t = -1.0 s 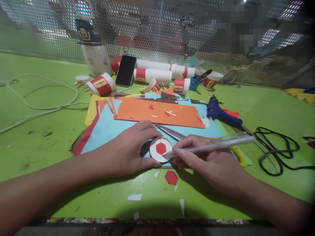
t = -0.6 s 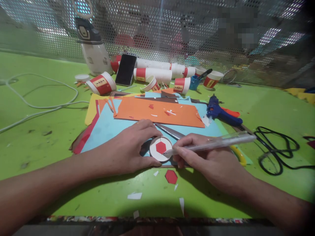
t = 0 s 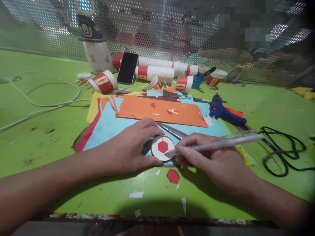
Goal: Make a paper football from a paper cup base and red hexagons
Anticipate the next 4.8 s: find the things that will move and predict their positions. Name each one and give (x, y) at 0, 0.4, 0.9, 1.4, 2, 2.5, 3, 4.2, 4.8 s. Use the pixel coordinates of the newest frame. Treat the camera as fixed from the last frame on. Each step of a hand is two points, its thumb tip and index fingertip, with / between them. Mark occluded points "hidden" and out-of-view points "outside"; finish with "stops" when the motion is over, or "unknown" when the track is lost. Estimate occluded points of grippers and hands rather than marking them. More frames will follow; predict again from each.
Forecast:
white paper cup base with red hexagon: (163, 148) (163, 148) (163, 148) (164, 148) (164, 149) (165, 149) (174, 159) (161, 144) (163, 146)
clear plastic pen: (214, 145) (214, 147) (214, 146) (214, 148) (213, 148) (225, 139) (222, 160) (243, 137) (216, 144)
left hand: (163, 161)/(162, 143) (164, 161)/(162, 143) (165, 161)/(164, 143) (162, 160)/(166, 145) (162, 159)/(168, 143) (163, 160)/(167, 143) (171, 175)/(186, 148) (160, 156)/(167, 135) (167, 163)/(164, 142)
right hand: (179, 150)/(178, 158) (179, 152)/(177, 159) (179, 150)/(178, 157) (178, 154)/(176, 161) (179, 155)/(176, 161) (189, 137)/(184, 142) (182, 148)/(179, 140) (201, 134)/(189, 140) (180, 148)/(181, 154)

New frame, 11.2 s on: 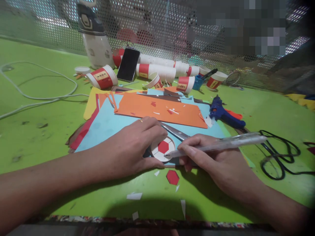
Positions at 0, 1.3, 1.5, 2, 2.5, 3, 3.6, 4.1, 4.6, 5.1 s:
white paper cup base with red hexagon: (163, 148) (164, 149) (165, 149) (165, 150) (165, 149) (177, 162) (173, 152) (163, 150) stops
clear plastic pen: (216, 146) (216, 147) (215, 148) (214, 151) (252, 141) (227, 156) (227, 157) (256, 136) (224, 144) (220, 147)
left hand: (166, 162)/(162, 145) (168, 162)/(166, 145) (168, 161)/(166, 145) (169, 161)/(170, 144) (165, 162)/(171, 138) (178, 188)/(186, 148) (175, 174)/(190, 137) (164, 164)/(169, 143) (165, 166)/(170, 145) (163, 163)/(165, 143)
right hand: (182, 148)/(182, 159) (182, 148)/(181, 158) (181, 150)/(180, 160) (180, 154)/(178, 163) (208, 131)/(196, 134) (185, 149)/(183, 140) (182, 152)/(186, 141) (209, 129)/(194, 133) (190, 144)/(186, 151) (186, 147)/(186, 156)

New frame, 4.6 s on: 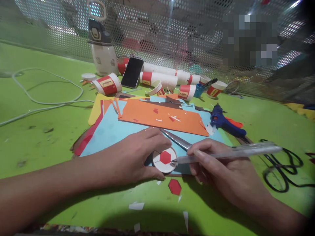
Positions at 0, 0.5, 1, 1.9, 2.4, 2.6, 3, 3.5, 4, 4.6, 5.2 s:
clear plastic pen: (226, 155) (222, 158) (225, 161) (221, 160) stops
right hand: (193, 153)/(189, 160) (189, 156)/(189, 165) (186, 159)/(184, 166) stops

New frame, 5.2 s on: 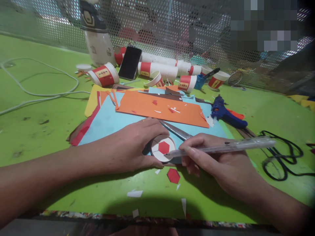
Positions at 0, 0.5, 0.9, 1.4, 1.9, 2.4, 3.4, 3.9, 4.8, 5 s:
white paper cup base with red hexagon: (163, 148) (163, 149) (163, 149) (163, 148) (163, 149) (164, 149) (165, 149) (164, 149) (172, 156) (177, 148)
clear plastic pen: (220, 148) (219, 148) (220, 149) (219, 150) (218, 149) (219, 149) (217, 150) (241, 136) (222, 154) (232, 148)
left hand: (165, 164)/(168, 142) (165, 165)/(169, 142) (165, 165)/(168, 142) (165, 164)/(167, 141) (165, 164)/(167, 141) (165, 162)/(169, 142) (164, 161)/(171, 144) (166, 162)/(172, 143) (175, 177)/(186, 142) (176, 169)/(184, 135)
right hand: (183, 148)/(181, 157) (182, 149)/(180, 158) (183, 150)/(181, 158) (184, 152)/(182, 160) (183, 151)/(181, 160) (183, 151)/(181, 160) (181, 152)/(179, 161) (206, 129)/(199, 132) (185, 149)/(184, 141) (190, 148)/(191, 138)

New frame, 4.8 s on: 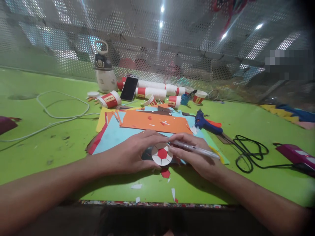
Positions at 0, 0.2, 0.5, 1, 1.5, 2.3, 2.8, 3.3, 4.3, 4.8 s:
white paper cup base with red hexagon: (162, 154) (164, 148) (161, 146) (162, 151) (160, 147) (157, 151) stops
clear plastic pen: (193, 149) (196, 144) (195, 144) (195, 148) (195, 152) (192, 142) (191, 145) stops
left hand: (164, 167)/(171, 144) (164, 161)/(168, 139) (164, 161)/(167, 138) (165, 166)/(170, 145) (161, 159)/(166, 142) (158, 162)/(165, 149) (160, 161)/(163, 152) (160, 160)/(164, 152) (161, 161)/(165, 151) (160, 161)/(163, 153)
right hand: (170, 148)/(170, 144) (172, 147)/(173, 141) (170, 148)/(171, 141) (171, 147)/(173, 142) (170, 149)/(172, 146) (173, 145)/(172, 150) (169, 149)/(171, 156) stops

